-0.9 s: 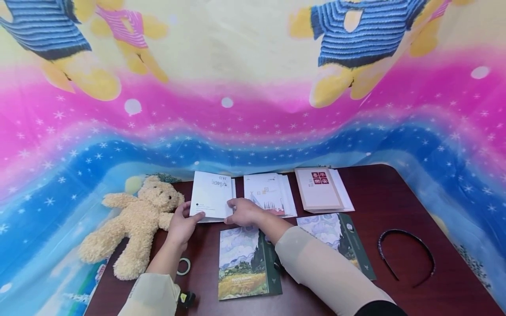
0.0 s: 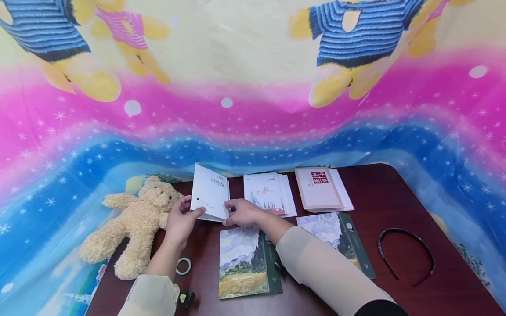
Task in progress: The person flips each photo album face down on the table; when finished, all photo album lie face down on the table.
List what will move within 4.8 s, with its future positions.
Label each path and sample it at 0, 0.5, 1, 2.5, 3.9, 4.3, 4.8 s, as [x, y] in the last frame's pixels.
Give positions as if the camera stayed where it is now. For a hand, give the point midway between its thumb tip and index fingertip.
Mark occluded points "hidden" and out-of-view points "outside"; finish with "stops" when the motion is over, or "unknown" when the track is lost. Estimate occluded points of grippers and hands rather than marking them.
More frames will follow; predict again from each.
white photo album with black lettering: [210, 192] [208, 192] [208, 191] [210, 189] [229, 185] [228, 187] [226, 189]
left hand: [199, 203] [200, 200] [203, 199] [210, 199] [238, 201] [236, 202] [233, 206]
right hand: [225, 214] [222, 216] [221, 216] [217, 191] [241, 188] [242, 192] [242, 196]

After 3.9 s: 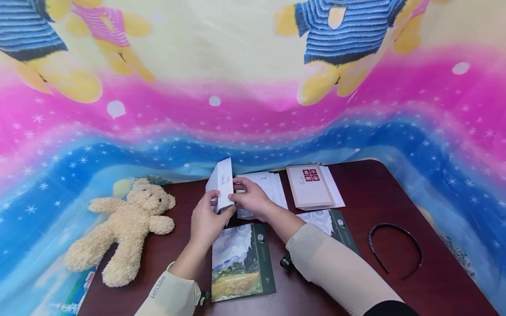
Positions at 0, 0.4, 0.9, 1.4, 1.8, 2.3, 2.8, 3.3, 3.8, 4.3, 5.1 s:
white photo album with black lettering: [220, 185] [219, 187] [217, 190] [213, 193] [210, 195] [206, 197] [203, 198] stops
left hand: [229, 201] [227, 203] [224, 206] [222, 211] [221, 213] [220, 215] [219, 214] [220, 217] [225, 214] [233, 209] [238, 205]
right hand: [232, 188] [233, 192] [233, 196] [231, 202] [229, 206] [229, 209] [230, 209] [233, 209] [236, 209] [243, 208] [265, 207]

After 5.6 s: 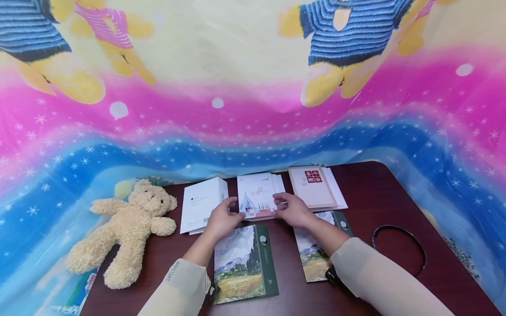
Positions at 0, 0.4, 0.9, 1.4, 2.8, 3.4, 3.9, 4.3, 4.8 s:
pastel illustrated photo album: [259, 196] [259, 196] [259, 196] [259, 196] [256, 192] [255, 190] [253, 189] [252, 188] [248, 188]
left hand: [243, 206] [244, 206] [245, 206] [244, 206] [245, 201] [245, 199] [244, 196] stops
right hand: [277, 206] [279, 204] [279, 204] [279, 205] [275, 206] [272, 206] [268, 207] [264, 207] [259, 206]

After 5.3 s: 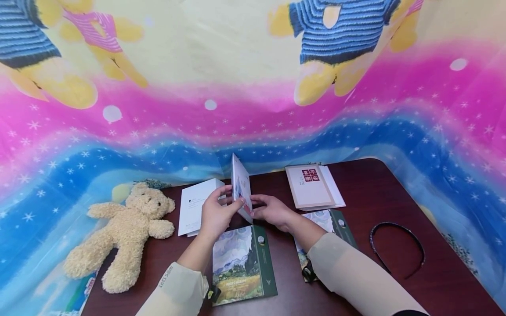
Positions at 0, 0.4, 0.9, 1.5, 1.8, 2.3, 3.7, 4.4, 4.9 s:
pastel illustrated photo album: [241, 188] [240, 188] [238, 188] [241, 186] [242, 186] [248, 185] [258, 189] stops
left hand: [241, 193] [242, 193] [243, 192] [248, 193] [250, 193] [255, 195] [267, 204] [262, 205] [259, 206]
right hand: [252, 206] [250, 207] [248, 204] [250, 193] [253, 187] [258, 181] [278, 192] [284, 195] [283, 198]

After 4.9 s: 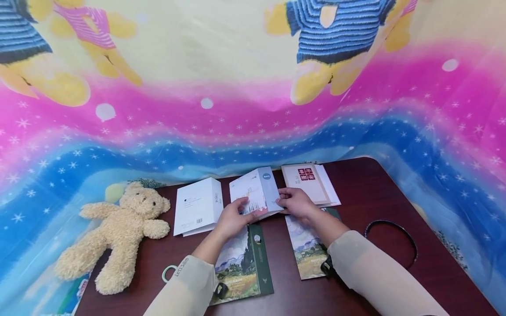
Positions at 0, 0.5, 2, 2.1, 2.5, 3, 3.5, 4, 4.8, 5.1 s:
left hand: [255, 205] [251, 205] [248, 207] [249, 207] [258, 204] [269, 199] [279, 199] [283, 199] [291, 200] [293, 199]
right hand: [279, 197] [280, 201] [280, 206] [280, 206] [284, 203] [292, 201] [305, 201] [318, 202] [335, 201] [338, 199]

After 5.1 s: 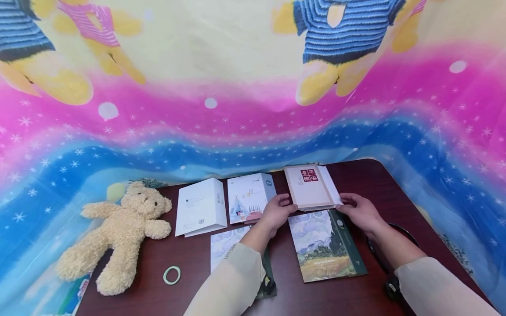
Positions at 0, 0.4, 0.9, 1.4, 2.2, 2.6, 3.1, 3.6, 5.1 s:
pink photo album with red squares: [311, 186] [311, 186] [311, 186] [310, 187] [308, 184] [308, 183] [307, 181] [305, 179] [310, 176]
left hand: [296, 201] [297, 199] [299, 200] [298, 200] [298, 196] [300, 193] [302, 190] [303, 190] [304, 186]
right hand: [341, 201] [343, 199] [342, 199] [339, 200] [330, 198] [328, 199] [326, 195] [322, 192] [321, 176]

